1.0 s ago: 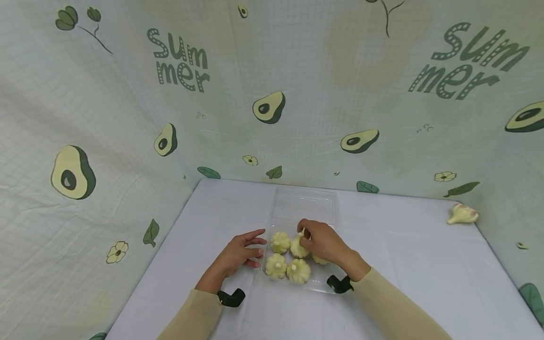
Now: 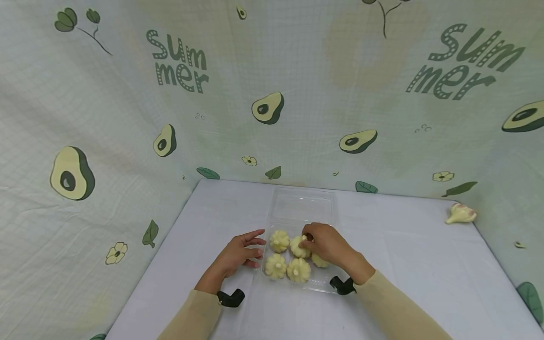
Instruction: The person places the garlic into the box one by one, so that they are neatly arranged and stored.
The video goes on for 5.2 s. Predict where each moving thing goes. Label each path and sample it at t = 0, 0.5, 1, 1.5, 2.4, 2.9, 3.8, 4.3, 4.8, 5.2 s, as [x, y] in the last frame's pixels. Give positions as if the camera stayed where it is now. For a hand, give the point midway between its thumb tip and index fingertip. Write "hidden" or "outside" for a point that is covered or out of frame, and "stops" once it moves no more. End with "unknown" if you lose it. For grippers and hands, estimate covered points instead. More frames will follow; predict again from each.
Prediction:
right hand: [304, 247] [304, 247] [307, 247] [305, 245] [342, 215] [373, 207] [452, 200] [467, 205] [464, 210] [460, 214]

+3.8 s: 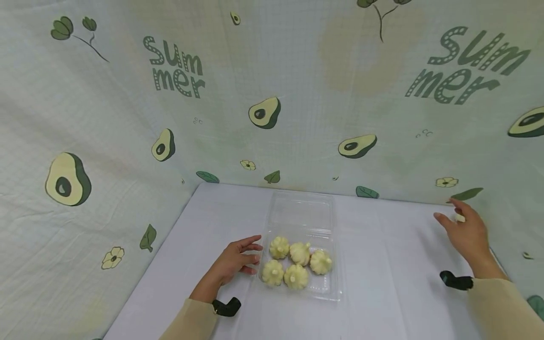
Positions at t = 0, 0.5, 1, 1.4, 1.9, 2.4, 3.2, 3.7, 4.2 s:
white garlic bulb with a purple tinge: [461, 216] [467, 218] [460, 218] [454, 220] [443, 221] [438, 222] [430, 227] [424, 231] [420, 242]
right hand: [456, 207] [472, 212] [469, 217] [465, 222] [453, 221] [445, 221] [435, 225] [428, 230] [431, 240]

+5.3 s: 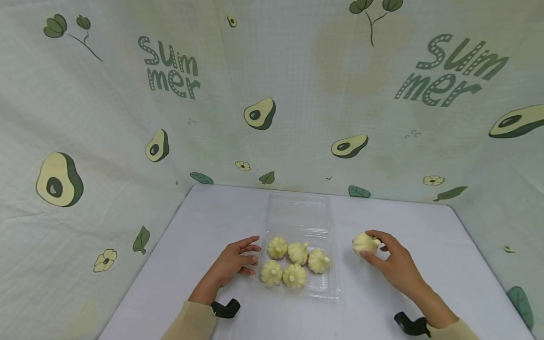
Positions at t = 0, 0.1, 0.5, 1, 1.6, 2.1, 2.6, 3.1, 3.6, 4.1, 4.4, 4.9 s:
white garlic bulb with a purple tinge: [365, 245] [355, 251] [332, 270] [321, 274] stops
right hand: [368, 245] [358, 252] [333, 274] [322, 279] [322, 280] [322, 281] [324, 280] [323, 284] [324, 283] [323, 285] [325, 279] [333, 267]

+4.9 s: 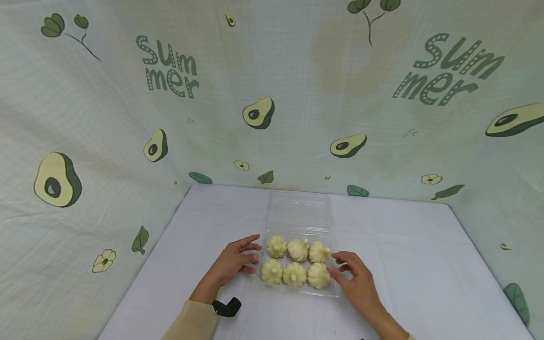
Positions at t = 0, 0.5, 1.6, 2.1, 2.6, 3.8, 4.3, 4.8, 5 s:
left hand: [260, 249] [259, 249] [259, 259] stops
right hand: [333, 266] [340, 256] [345, 243] [344, 237] [344, 225] [338, 219] [346, 218] [344, 229] [341, 232]

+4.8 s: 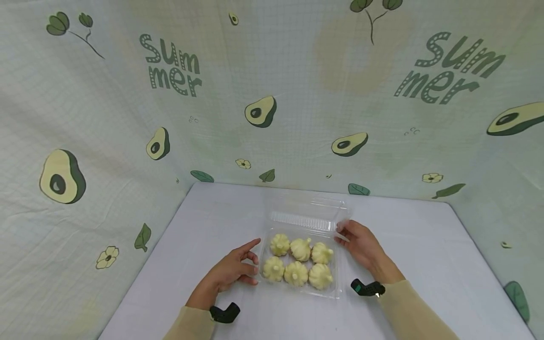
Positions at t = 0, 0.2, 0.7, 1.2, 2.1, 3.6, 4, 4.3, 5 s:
left hand: [260, 259] [259, 258] [258, 257] [257, 258] [258, 271] stops
right hand: [345, 227] [342, 231] [339, 239] [339, 253] [338, 278] [338, 284] stops

